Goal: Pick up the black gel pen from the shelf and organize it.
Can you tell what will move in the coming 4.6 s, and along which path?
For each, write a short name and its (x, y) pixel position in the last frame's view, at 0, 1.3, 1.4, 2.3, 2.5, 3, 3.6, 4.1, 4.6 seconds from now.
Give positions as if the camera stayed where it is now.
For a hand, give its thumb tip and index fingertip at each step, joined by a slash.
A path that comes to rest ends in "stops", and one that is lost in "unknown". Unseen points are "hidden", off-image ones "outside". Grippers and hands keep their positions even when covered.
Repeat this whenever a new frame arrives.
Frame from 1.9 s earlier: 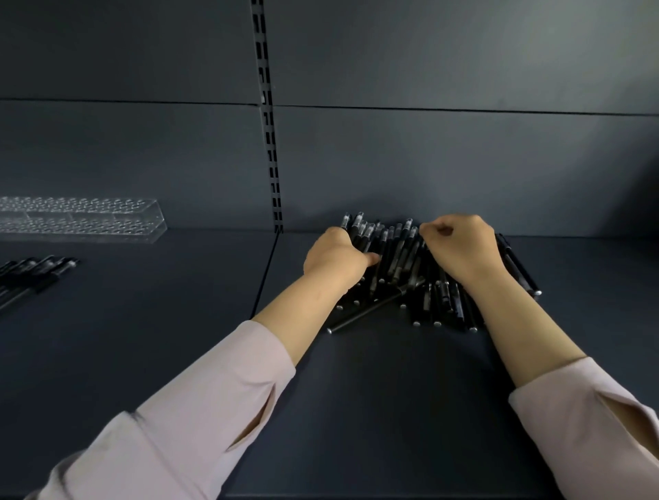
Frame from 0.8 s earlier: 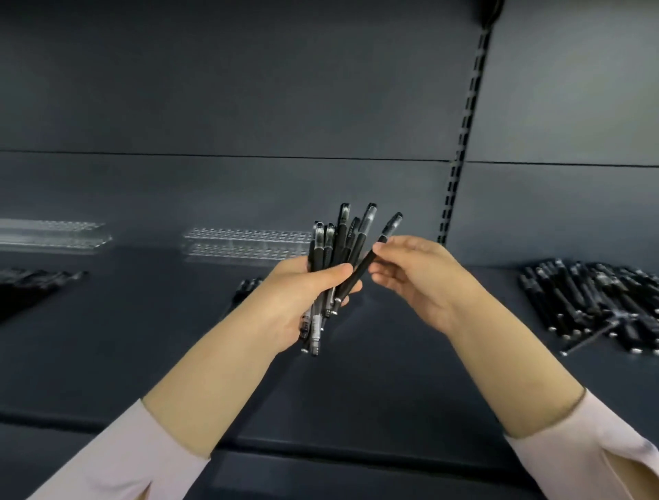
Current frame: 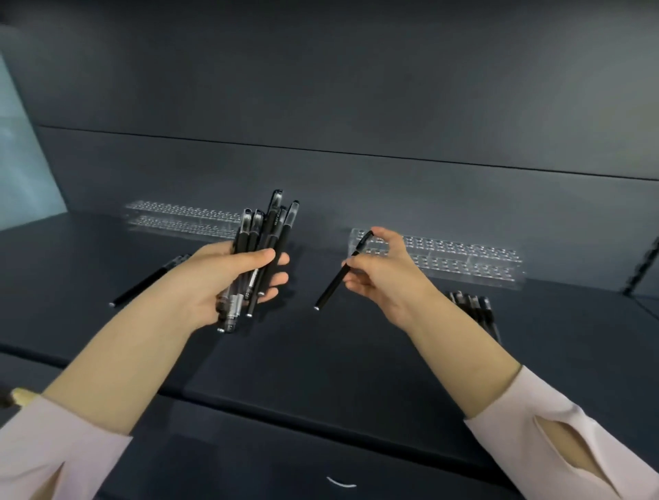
bunch of black gel pens: (254, 263) (205, 245) (204, 246) (205, 251) (211, 256) (203, 253) (267, 256) (415, 287) (415, 292)
black gel pen: (343, 271) (224, 294) (224, 294) (224, 294) (224, 294) (224, 294) hidden hidden hidden
black gel pen: hidden (193, 226) (207, 222) (231, 295) (231, 295) (231, 295) hidden hidden hidden
black gel pen: hidden hidden (215, 247) (221, 249) (229, 256) (274, 304) hidden hidden hidden
clear-barrel black gel pen: hidden hidden hidden hidden hidden (204, 228) (286, 233) (531, 314) (509, 348)
black gel pen: hidden hidden hidden hidden hidden hidden (286, 247) (439, 277) (444, 296)
left hand: (273, 256)/(277, 254) (220, 237)/(229, 239) (221, 236)/(227, 240) (221, 243)/(231, 245) (227, 248)/(237, 246) (220, 237)/(229, 239) (294, 239)/(305, 242) (445, 262)/(446, 275) (445, 281)/(445, 276)
right hand: (346, 260)/(366, 227) (229, 229)/(229, 229) (243, 224)/(243, 223) (254, 239)/(258, 247) (241, 232)/(237, 232) (274, 274)/(275, 274) (304, 227)/(310, 227) (520, 300)/(518, 292) (493, 323)/(497, 316)

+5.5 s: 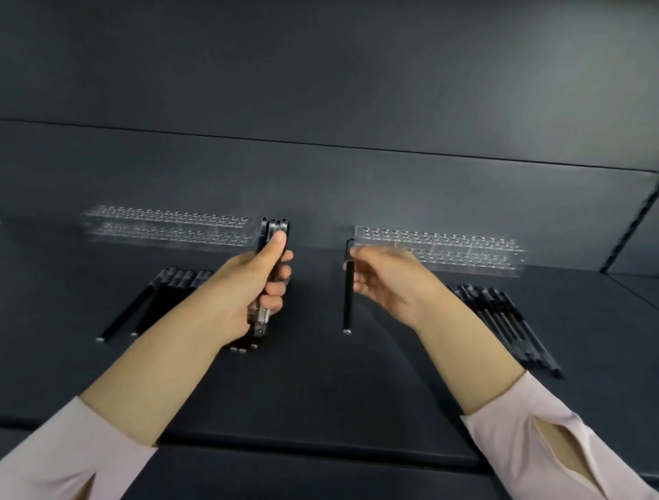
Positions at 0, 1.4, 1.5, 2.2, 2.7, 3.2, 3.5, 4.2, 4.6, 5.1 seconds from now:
bunch of black gel pens: (268, 276) (337, 280) (374, 287) (483, 292) (502, 294) (491, 297) (498, 300) hidden hidden hidden
clear-barrel black gel pen: hidden (410, 256) (486, 261) (524, 332) (552, 332) (552, 332) (552, 332) (552, 332) (552, 332) hidden
clear-barrel black gel pen: hidden hidden hidden (610, 297) (655, 291) (598, 329) (619, 330) stops
clear-barrel black gel pen: hidden hidden hidden hidden hidden (505, 293) (515, 297) (569, 321) (543, 329) (535, 330)
clear-barrel black gel pen: hidden hidden hidden hidden hidden (482, 297) (491, 301) (485, 304) (479, 301) (438, 319)
left hand: (289, 236)/(295, 259) (363, 255)/(373, 268) (395, 262)/(404, 279) (493, 276)/(500, 272) (522, 288)/(528, 288) (508, 280)/(503, 286) (516, 285)/(512, 290) (503, 286)/(487, 283) (485, 281)/(482, 285) (444, 300)/(433, 299)
right hand: (349, 252)/(349, 256) (422, 224)/(418, 225) (488, 227)/(483, 229) (508, 303)/(517, 301) (533, 253)/(524, 257) (514, 293)/(521, 299) (526, 273)/(524, 286) (550, 284)/(548, 289) (529, 302)/(531, 296) (524, 305)/(526, 298)

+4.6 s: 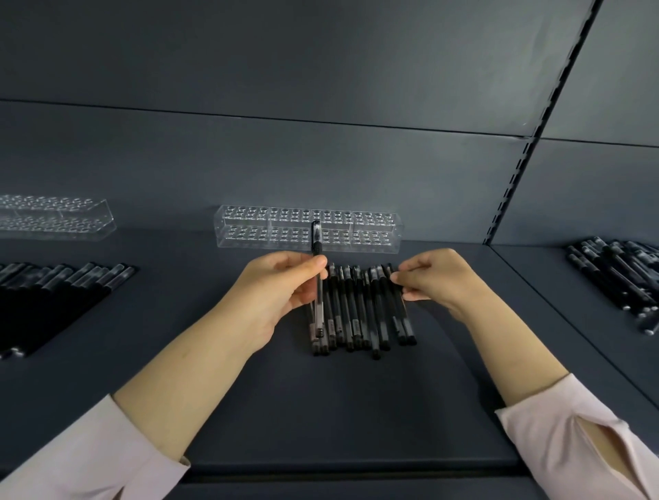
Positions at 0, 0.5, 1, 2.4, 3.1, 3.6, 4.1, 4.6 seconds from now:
clear-barrel black gel pen: (318, 280) (290, 302) (310, 309) hidden hidden hidden hidden hidden
bunch of black gel pens: hidden hidden hidden outside (608, 268) (618, 264) (610, 265) (629, 288)
clear-barrel black gel pen: hidden hidden hidden hidden hidden hidden (645, 249) outside
left hand: (324, 258)/(323, 263) (298, 281)/(287, 281) (321, 278)/(307, 262) outside (651, 272)/(568, 260) (627, 265)/(612, 272) (617, 257)/(619, 272) (658, 279)/(648, 298)
right hand: (392, 278)/(398, 272) (387, 281)/(393, 274) (435, 279)/(443, 271) outside outside outside outside (658, 237)/outside

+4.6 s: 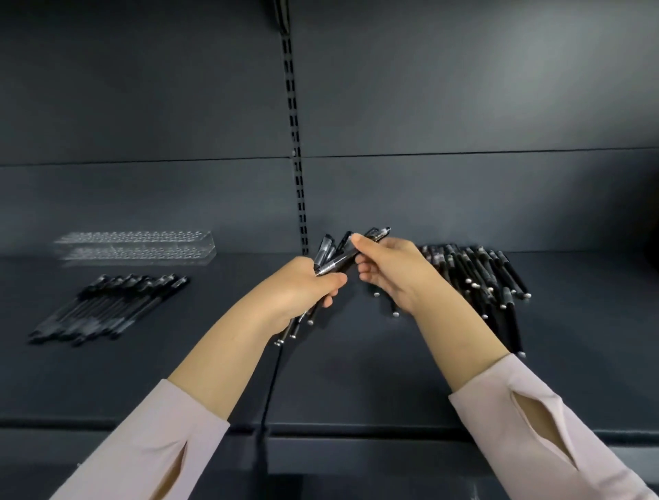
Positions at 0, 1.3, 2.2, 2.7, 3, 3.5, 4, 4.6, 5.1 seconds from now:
bunch of black gel pens: (312, 283) (16, 279) outside outside outside outside outside (17, 283) outside
clear-barrel black gel pen: (353, 253) (95, 309) hidden hidden hidden hidden hidden hidden hidden
clear-barrel black gel pen: hidden hidden outside outside outside outside outside (144, 299) hidden
black gel pen: hidden hidden hidden hidden hidden hidden outside (18, 286) outside
left hand: (343, 274)/(334, 292) (28, 272)/(49, 275) outside outside outside outside outside (34, 261)/(52, 265) outside/(1, 266)
right hand: (350, 236)/(358, 251) (73, 248)/(81, 257) outside outside outside outside outside (136, 276)/(143, 257) (2, 239)/outside

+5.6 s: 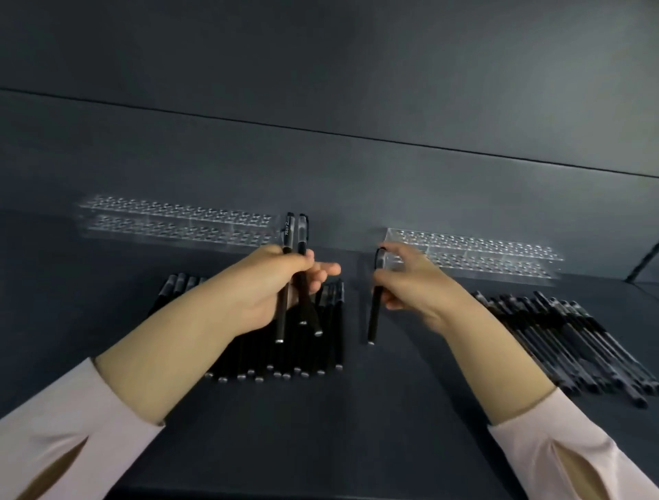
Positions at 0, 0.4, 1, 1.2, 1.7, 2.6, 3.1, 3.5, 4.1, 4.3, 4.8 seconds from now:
bunch of black gel pens: (295, 278) (286, 271) (301, 299) (293, 289) (301, 296) hidden hidden hidden hidden hidden hidden
black gel pen: (376, 297) (351, 322) (341, 324) (341, 324) (341, 324) (341, 324) hidden hidden hidden hidden hidden
black gel pen: hidden (294, 253) (338, 284) (373, 303) (359, 326) (359, 326) (359, 326) hidden hidden hidden hidden
black gel pen: hidden (288, 272) (313, 299) (305, 289) (319, 296) (379, 329) (370, 329) hidden hidden hidden hidden
black gel pen: (285, 278) (275, 276) (290, 300) (283, 289) (286, 296) (294, 316) (291, 320) hidden hidden hidden hidden
left hand: (317, 260)/(322, 261) (302, 244)/(313, 248) (340, 275)/(348, 281) (323, 259)/(325, 267) (329, 258)/(331, 277) (315, 286)/(287, 281) (319, 285)/(300, 256) (464, 296)/(439, 261) outside outside outside
right hand: (372, 275)/(370, 246) (349, 300)/(348, 271) (356, 245)/(346, 247) (373, 262)/(369, 256) (354, 269)/(354, 268) (363, 286)/(371, 289) (362, 293)/(371, 285) (570, 324)/(573, 295) outside outside outside

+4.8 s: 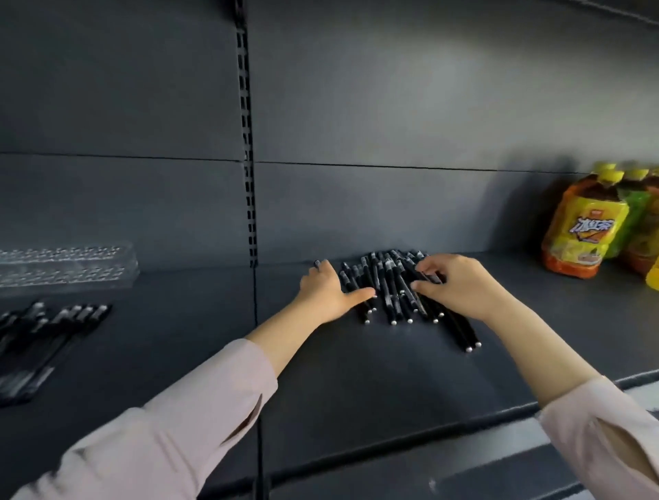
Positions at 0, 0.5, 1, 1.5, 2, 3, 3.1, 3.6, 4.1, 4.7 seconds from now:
bunch of black gel pens: (355, 283) (355, 283) (353, 288) (353, 288) (360, 277) (150, 345) (36, 394) outside outside outside
black gel pen: hidden hidden hidden hidden hidden (203, 326) (110, 363) outside outside outside
left hand: (373, 288)/(320, 258) (388, 273)/(328, 253) (378, 272)/(344, 276) (376, 278)/(354, 276) (373, 283)/(356, 286) (200, 327)/(205, 338) (91, 375)/(107, 380) outside outside outside
right hand: (412, 283)/(415, 270) (408, 249)/(402, 229) (408, 247)/(403, 237) (407, 249)/(403, 245) (406, 252)/(403, 250) (209, 284)/(217, 264) (123, 313)/(149, 283) outside outside outside

